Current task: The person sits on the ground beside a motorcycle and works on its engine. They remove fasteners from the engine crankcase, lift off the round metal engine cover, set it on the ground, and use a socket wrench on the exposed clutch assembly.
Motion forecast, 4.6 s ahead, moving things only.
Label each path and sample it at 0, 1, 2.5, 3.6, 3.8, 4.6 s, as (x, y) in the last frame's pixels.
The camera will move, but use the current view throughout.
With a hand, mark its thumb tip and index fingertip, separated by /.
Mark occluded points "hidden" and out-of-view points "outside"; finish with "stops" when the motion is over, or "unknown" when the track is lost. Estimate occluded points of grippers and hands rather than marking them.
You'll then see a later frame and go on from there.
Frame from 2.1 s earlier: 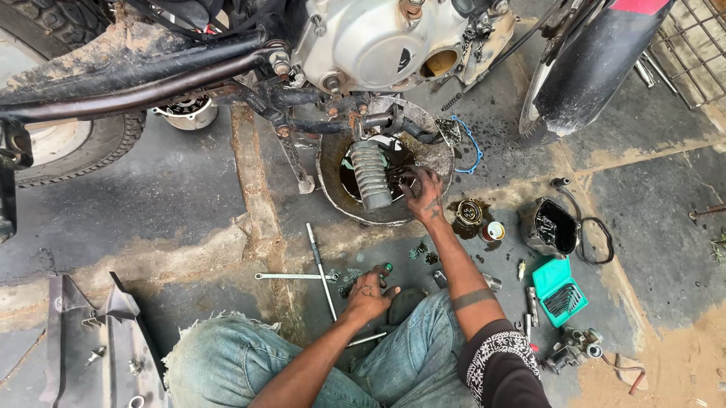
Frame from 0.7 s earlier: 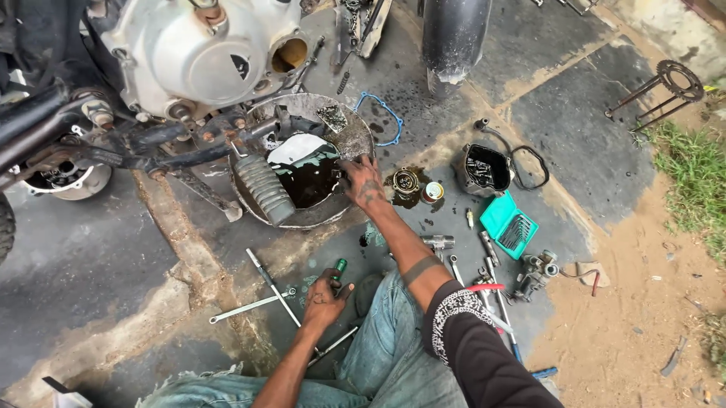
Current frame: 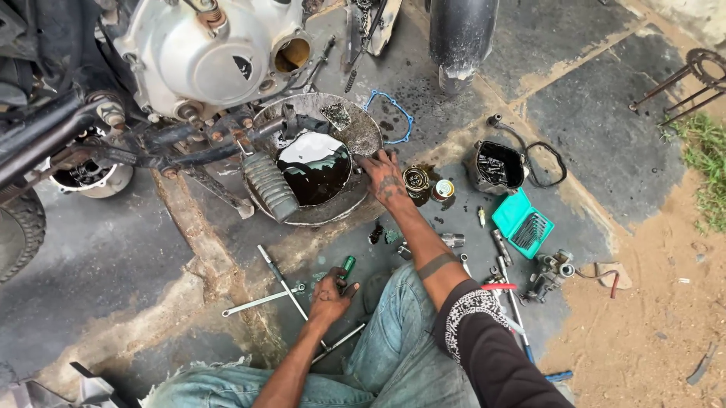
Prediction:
bunch of oily bolts: (363, 162) (443, 131) hidden hidden hidden (369, 160)
left hand: (357, 287)/(344, 272) (360, 288)/(347, 272) (377, 279)/(362, 262) (374, 280)/(358, 258) (372, 282)/(358, 263) (365, 273)/(352, 254)
right hand: (372, 186)/(358, 156) (428, 134)/(437, 125) (303, 184)/(297, 171) (328, 166)/(324, 164) (335, 170)/(332, 164) (359, 179)/(354, 167)

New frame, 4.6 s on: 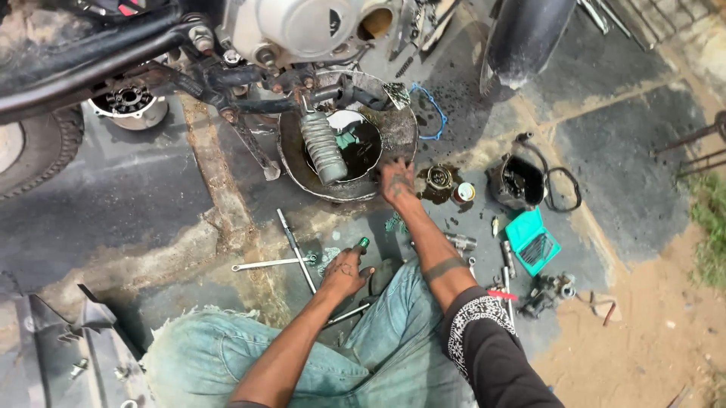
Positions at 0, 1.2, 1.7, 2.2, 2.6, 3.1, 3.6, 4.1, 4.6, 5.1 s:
bunch of oily bolts: (397, 162) (448, 170) (381, 58) (375, 57) (367, 63) (364, 77) stops
right hand: (383, 178)/(380, 165) (439, 168)/(447, 166) (376, 63)/(375, 50) (365, 64)/(368, 47) (360, 80)/(365, 68) (360, 89)/(359, 72) stops

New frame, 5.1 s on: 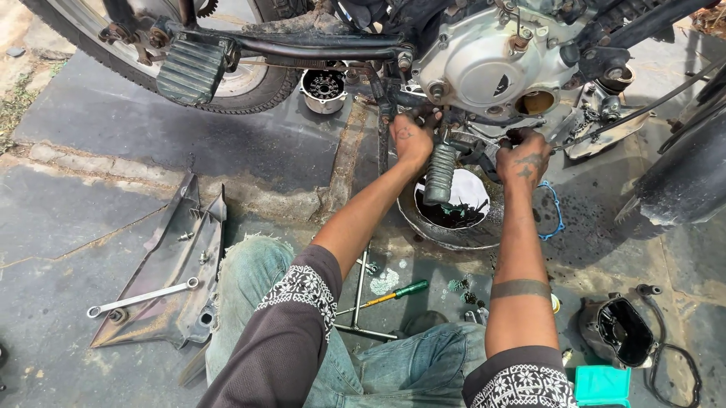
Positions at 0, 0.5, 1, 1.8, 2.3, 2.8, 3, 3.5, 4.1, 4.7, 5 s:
long steel crankcase bolts: hidden (455, 170) (469, 158) (486, 142) (488, 141) (490, 141) (491, 145) (492, 140) (492, 144) stops
left hand: (438, 114)/(432, 112) (449, 146)/(462, 150) (459, 115)/(477, 128) (472, 122)/(475, 122) (471, 118)/(479, 123) (473, 121)/(480, 125) (478, 126)/(481, 124) stops

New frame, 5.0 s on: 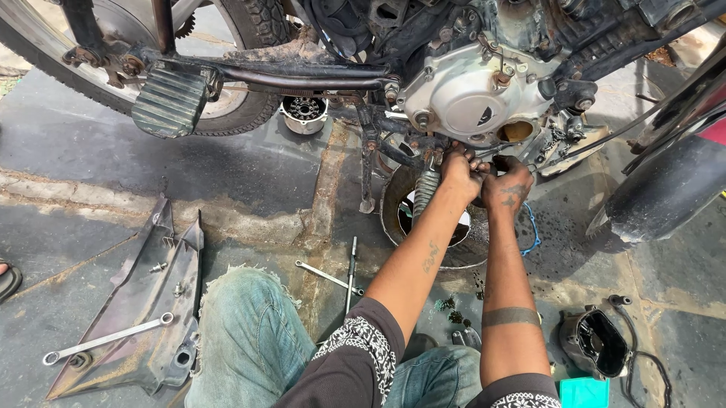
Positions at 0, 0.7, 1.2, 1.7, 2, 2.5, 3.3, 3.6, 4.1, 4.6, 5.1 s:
long steel crankcase bolts: (475, 163) (472, 165) (472, 163) (472, 156) hidden hidden hidden (481, 61) (470, 82) (469, 78) (468, 74)
left hand: (458, 143)/(460, 145) (455, 143)/(462, 148) (454, 143)/(462, 148) (464, 158)/(472, 161) (434, 125)/(434, 145) (430, 66)/(420, 80) (487, 65)/(470, 50) (484, 82)/(473, 55) (493, 72)/(481, 67) (481, 73)/(467, 54) (481, 75)/(475, 58)

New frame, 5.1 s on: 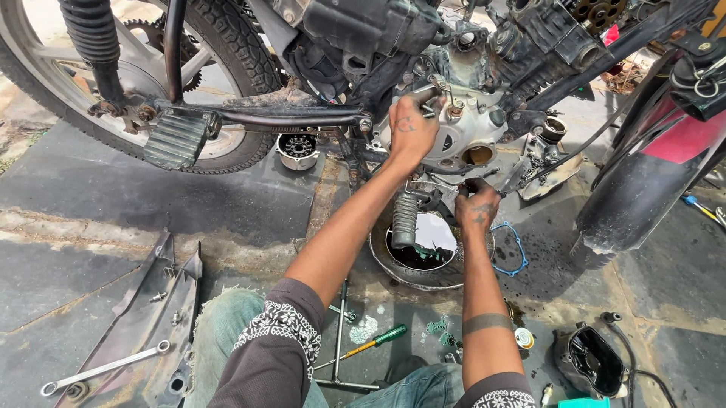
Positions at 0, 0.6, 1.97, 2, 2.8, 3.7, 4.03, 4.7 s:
long steel crankcase bolts: (429, 108) hidden hidden hidden hidden hidden hidden (419, 169)
left hand: (439, 108)/(434, 95) (444, 112)/(432, 92) (445, 107)/(435, 91) (445, 108)/(435, 94) (443, 101)/(434, 96) (448, 110)/(426, 99) (448, 111)/(423, 83) (421, 148)/(429, 155)

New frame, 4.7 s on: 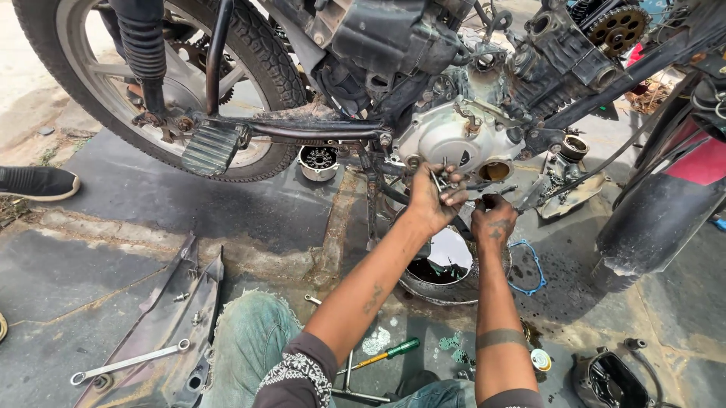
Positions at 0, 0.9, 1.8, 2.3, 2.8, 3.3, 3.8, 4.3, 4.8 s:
bunch of oily bolts: (488, 202) (491, 199) (492, 196) (492, 197) (490, 199) (488, 201) (513, 196) (504, 142) (499, 137)
left hand: (440, 164)/(448, 170) (516, 133)/(507, 133) (514, 122)/(510, 122) (514, 122)/(513, 124) (495, 146)/(493, 142) (520, 97)/(519, 98) (502, 124)/(507, 87) (503, 124)/(503, 91) (500, 101)/(500, 103)
right hand: (480, 204)/(485, 197) (485, 198)/(489, 194) (486, 195)/(488, 191) (485, 196)/(488, 192) (482, 199)/(486, 195) (481, 201)/(484, 196) (503, 191)/(507, 184) (496, 142)/(507, 131) (492, 136)/(500, 128)

